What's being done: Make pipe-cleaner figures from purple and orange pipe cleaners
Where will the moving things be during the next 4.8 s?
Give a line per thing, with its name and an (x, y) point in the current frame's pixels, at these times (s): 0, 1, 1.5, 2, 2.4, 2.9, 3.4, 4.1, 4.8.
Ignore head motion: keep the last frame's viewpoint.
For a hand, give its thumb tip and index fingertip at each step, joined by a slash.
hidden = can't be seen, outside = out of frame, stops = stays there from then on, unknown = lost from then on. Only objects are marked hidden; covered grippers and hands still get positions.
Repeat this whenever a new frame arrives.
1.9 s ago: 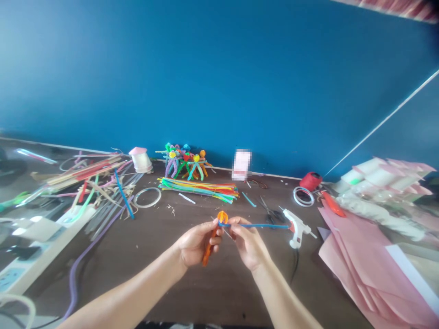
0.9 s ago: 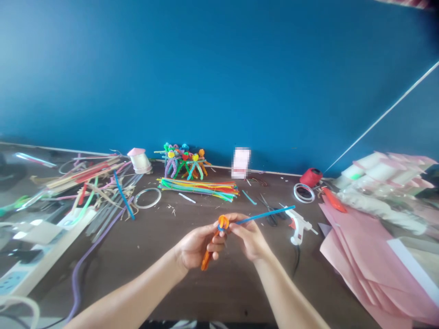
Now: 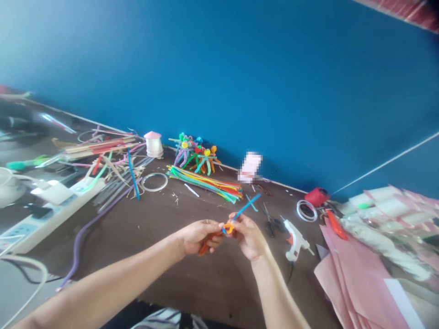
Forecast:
folded orange pipe-cleaner bundle: (217, 237) (212, 227) (221, 230) (230, 234) (229, 235) (227, 233) (223, 236) (214, 236) (220, 241)
blue pipe cleaner: (242, 210) (228, 205) (226, 207) (213, 199) (214, 197) (208, 197) (209, 197) (210, 197) (221, 202)
left hand: (224, 225)/(226, 237) (218, 211)/(219, 220) (226, 220)/(231, 221) (234, 231)/(236, 232) (232, 233)/(234, 233) (229, 231)/(231, 232) (228, 227)/(230, 231) (224, 225)/(224, 231) (220, 243)/(221, 246)
right hand: (232, 222)/(231, 217) (233, 220)/(229, 220) (234, 224)/(233, 223) (242, 233)/(240, 225) (240, 233)/(233, 226) (237, 229)/(230, 225) (237, 228)/(229, 222) (236, 226)/(231, 209) (224, 226)/(219, 230)

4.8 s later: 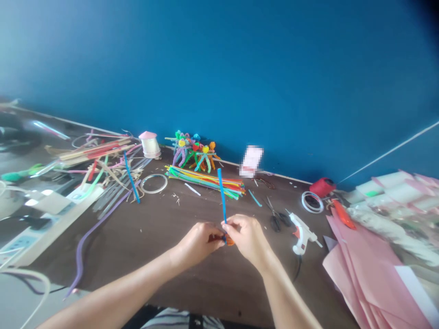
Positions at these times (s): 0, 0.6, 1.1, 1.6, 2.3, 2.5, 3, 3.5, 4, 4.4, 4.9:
folded orange pipe-cleaner bundle: (224, 240) (220, 229) (213, 236) (215, 241) (218, 250) (219, 248) (222, 241) (218, 239) (219, 232) (217, 235) (215, 235)
blue pipe cleaner: (223, 201) (238, 272) (257, 262) (257, 236) (256, 227) (256, 227) (263, 230) (264, 241) (261, 238) (256, 237) (252, 229)
left hand: (224, 242)/(226, 246) (222, 229)/(218, 240) (225, 223)/(223, 231) (223, 227)/(222, 235) (225, 233)/(230, 240) (226, 232)/(231, 241) (226, 241)/(224, 227) (226, 226)/(227, 226) (227, 226)/(227, 221) (224, 219)/(224, 226) (222, 219)/(224, 229)
right hand: (227, 225)/(222, 229) (230, 237)/(221, 232) (234, 239)/(227, 232) (241, 232)/(241, 231) (237, 231)/(235, 228) (237, 230)/(235, 229) (237, 226)/(234, 224) (238, 227)/(231, 218) (236, 225)/(231, 219) (234, 226)/(232, 226) (234, 226)/(233, 224)

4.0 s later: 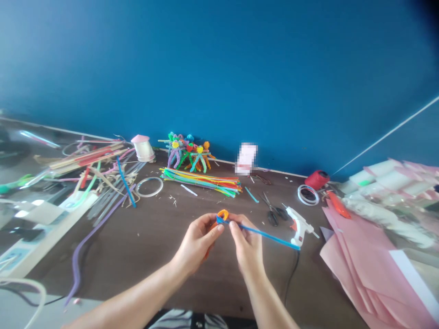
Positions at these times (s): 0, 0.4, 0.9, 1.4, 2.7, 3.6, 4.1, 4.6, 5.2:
folded orange pipe-cleaner bundle: (215, 230) (214, 233) (211, 233) (210, 240) (218, 213) (216, 217) (214, 214) (215, 213) (218, 219)
blue pipe cleaner: (257, 233) (252, 232) (248, 224) (245, 221) (248, 206) (249, 214) (246, 209) (244, 205) (237, 200)
left hand: (223, 224)/(224, 219) (220, 217)/(220, 224) (218, 217)/(221, 227) (220, 223)/(219, 236) (226, 202)/(226, 205) (224, 206)/(224, 210) (220, 204)/(219, 207) (220, 203)/(222, 205) (227, 211)/(228, 211)
right hand: (232, 222)/(227, 216) (229, 223)/(228, 224) (229, 223)/(229, 221) (227, 226)/(223, 221) (229, 202)/(227, 199) (228, 208)/(226, 201) (231, 205)/(230, 209) (233, 204)/(234, 208) (235, 202)/(235, 201)

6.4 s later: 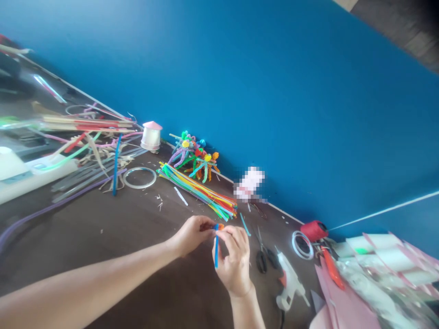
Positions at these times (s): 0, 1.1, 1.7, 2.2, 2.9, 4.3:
folded orange pipe-cleaner bundle: (212, 229) (207, 231) (201, 233) (201, 235) (201, 240) (210, 238)
blue pipe cleaner: (217, 247) (222, 246) (223, 245) (228, 239) (229, 233) (224, 234)
left hand: (216, 233)/(218, 229) (219, 226)/(216, 221) (216, 221)/(214, 222) (214, 223)/(211, 226) (216, 234)/(212, 233) (218, 245)/(217, 243)

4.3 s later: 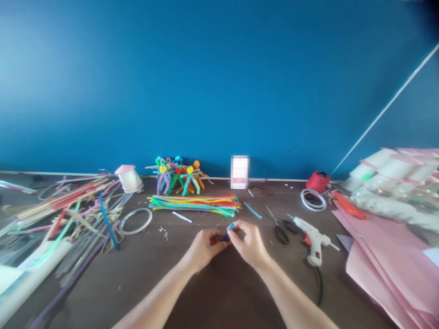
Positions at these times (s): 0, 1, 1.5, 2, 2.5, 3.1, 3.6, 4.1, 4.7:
folded orange pipe-cleaner bundle: (221, 240) (212, 245) (210, 246) (209, 248) (211, 250) (216, 246) (215, 245) (213, 243) (208, 245)
blue pipe cleaner: (230, 230) (224, 233) (223, 230) (222, 233) (224, 235) (224, 232) (224, 232) (219, 233) (213, 233)
white hot glue gun: (314, 239) (314, 239) (314, 239) (314, 239) (314, 239) (314, 239) (314, 239) (313, 236) (273, 233)
left hand: (229, 243)/(230, 242) (220, 228)/(221, 232) (218, 229)/(217, 234) (221, 232)/(218, 241) (220, 227)/(225, 239) (226, 234)/(229, 229) (222, 231)/(224, 227) (212, 229)/(215, 227) (208, 229)/(214, 230)
right hand: (231, 230)/(228, 234) (228, 240)/(221, 236) (228, 231)/(225, 234) (228, 234)/(223, 227) (229, 233)/(229, 233) (228, 231)/(228, 232) (225, 233)/(225, 231) (306, 232)/(316, 238) (278, 256)/(285, 242)

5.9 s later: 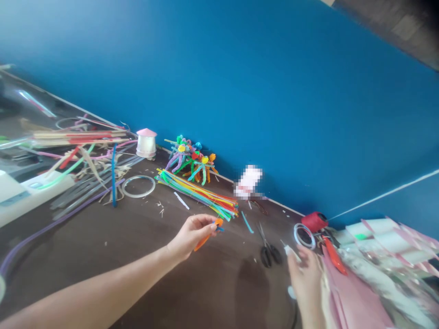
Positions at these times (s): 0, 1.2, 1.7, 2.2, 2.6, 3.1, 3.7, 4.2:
folded orange pipe-cleaner bundle: (207, 235) (211, 242) (212, 241) (209, 241) (210, 241) (212, 227) (215, 233) (216, 232)
blue pipe cleaner: (219, 228) (222, 235) (223, 236) (221, 234) (222, 234) (219, 228) (219, 232) (220, 232)
white hot glue gun: (294, 259) (310, 275) stops
left hand: (217, 225)/(218, 222) (222, 233)/(222, 231) (222, 235)/(222, 232) (221, 230)/(221, 228) (222, 232)/(221, 230) (218, 228)/(217, 222) (219, 235)/(222, 231) (219, 235)/(221, 230)
right hand: (285, 251)/(288, 248) (225, 236)/(224, 240) (227, 235)/(226, 240) (226, 235)/(224, 235) (227, 233)/(224, 235) (226, 236)/(223, 231) (228, 237)/(223, 229) (228, 237)/(223, 236)

